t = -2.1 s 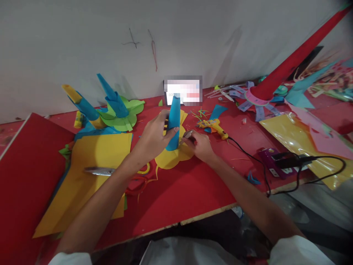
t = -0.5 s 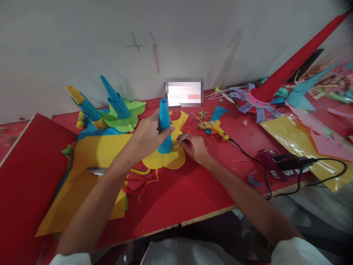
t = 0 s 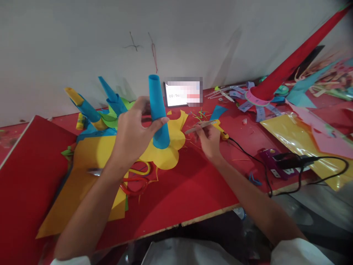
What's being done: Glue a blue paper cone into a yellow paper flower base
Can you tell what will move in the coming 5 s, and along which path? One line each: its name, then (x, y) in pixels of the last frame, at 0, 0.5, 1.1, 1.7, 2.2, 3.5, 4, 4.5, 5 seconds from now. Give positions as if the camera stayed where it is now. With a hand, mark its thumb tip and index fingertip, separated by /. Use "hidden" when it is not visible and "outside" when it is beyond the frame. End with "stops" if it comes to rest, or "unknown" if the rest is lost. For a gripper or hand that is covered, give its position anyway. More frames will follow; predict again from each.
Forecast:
blue paper cone with yellow flower base: (161, 136) (170, 143) (169, 143) (170, 143) (169, 139) (170, 143) stops
small metal blade: (197, 127) (188, 136) (183, 137) (184, 136) (195, 130) (191, 133) (190, 134) (184, 137) (186, 135)
left hand: (169, 118)/(160, 109) (175, 128)/(171, 124) (176, 128)/(171, 124) (176, 129)/(169, 128) (171, 124)/(167, 115) (176, 128)/(169, 124) (176, 130)/(174, 120) (177, 130)/(175, 122) (178, 132)/(173, 126)
right hand: (196, 125)/(195, 128) (181, 138)/(185, 142) (178, 141)/(181, 144) (178, 139)/(181, 142) (193, 128)/(192, 131) (186, 133)/(187, 139) (184, 135)/(186, 139) (179, 140)/(183, 144) (180, 138)/(183, 143)

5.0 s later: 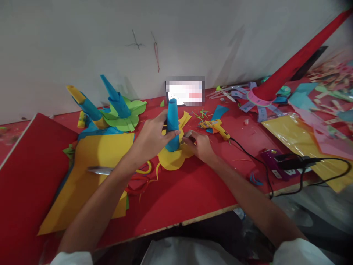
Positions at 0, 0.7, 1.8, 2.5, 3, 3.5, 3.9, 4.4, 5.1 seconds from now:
small metal blade: (188, 135) (192, 132) (194, 131) (183, 138) (183, 137) (198, 129) (183, 138) (190, 132) (189, 134)
left hand: (180, 131)/(175, 125) (174, 130)/(173, 125) (175, 125)/(169, 117) (176, 128)/(171, 126) (175, 127)/(170, 126) (173, 125)/(170, 116) (174, 129)/(171, 122) (179, 130)/(172, 127) (173, 130)/(172, 124)
right hand: (181, 138)/(184, 142) (185, 134)/(188, 138) (187, 132)/(187, 135) (177, 142)/(181, 147) (178, 139)/(179, 143) (191, 130)/(190, 134) (178, 140)/(181, 145) (181, 135)/(183, 140) (181, 136)/(182, 140)

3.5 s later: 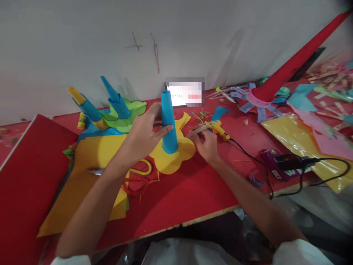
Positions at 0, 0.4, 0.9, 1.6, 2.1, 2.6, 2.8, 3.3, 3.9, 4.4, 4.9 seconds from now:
small metal blade: (198, 130) (183, 139) (190, 133) (189, 135) (182, 137) (200, 126) (193, 132) (183, 139) (191, 126) (184, 146) hidden
left hand: (173, 126)/(170, 117) (174, 129)/(171, 123) (178, 131)/(172, 128) (173, 131)/(172, 125) (174, 131)/(171, 125) (178, 128)/(173, 116) (175, 131)/(172, 124) (175, 133)/(173, 127) (173, 122)/(166, 116) (146, 100)/(145, 107) (152, 107)/(153, 118)
right hand: (191, 131)/(190, 135) (177, 141)/(181, 146) (181, 136)/(183, 141) (181, 137)/(182, 141) (176, 141)/(177, 145) (192, 129)/(193, 131) (183, 135)/(188, 140) (177, 143)/(181, 147) (186, 133)/(193, 140) (188, 132)/(187, 136) (187, 135)/(190, 142)

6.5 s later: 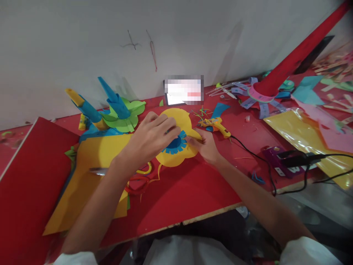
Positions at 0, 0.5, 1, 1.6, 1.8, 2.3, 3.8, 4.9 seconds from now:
left hand: (174, 132)/(175, 134) (158, 117)/(161, 121) (176, 136)/(176, 133) (173, 130)/(175, 132) (162, 119)/(166, 122) (143, 108)/(145, 112) (157, 135)/(157, 138) (176, 135)/(175, 130)

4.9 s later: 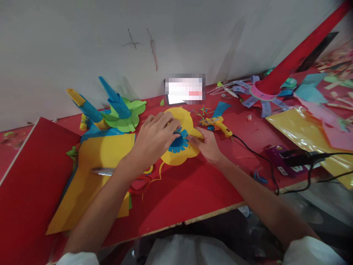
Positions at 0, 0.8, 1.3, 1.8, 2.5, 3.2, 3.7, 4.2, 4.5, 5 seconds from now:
left hand: (177, 134)/(177, 130) (149, 113)/(154, 111) (179, 135)/(182, 132) (177, 132)/(177, 135) (176, 134)/(175, 133) (147, 111)/(155, 109) (135, 111)/(142, 110) (176, 145)/(173, 146) (173, 147)/(177, 146) (155, 128)/(155, 129)

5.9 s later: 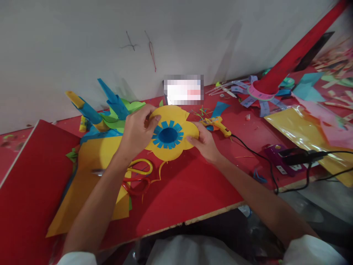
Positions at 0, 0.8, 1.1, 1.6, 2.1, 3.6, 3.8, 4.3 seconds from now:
blue paper cone with yellow flower base: (168, 134) (167, 143) (167, 143) (165, 144) (165, 142) (160, 144) stops
left hand: (159, 117)/(155, 121) (155, 146)/(146, 133) (154, 142)/(148, 142) (155, 144)/(147, 143) (153, 143)/(146, 141) (147, 144)/(147, 148) stops
right hand: (186, 137)/(186, 125) (185, 139)/(183, 133) (189, 139)/(189, 131) (180, 140)/(181, 141) (196, 128)/(195, 131) (210, 116)/(214, 121) (213, 128)/(224, 128) (213, 128)/(222, 122)

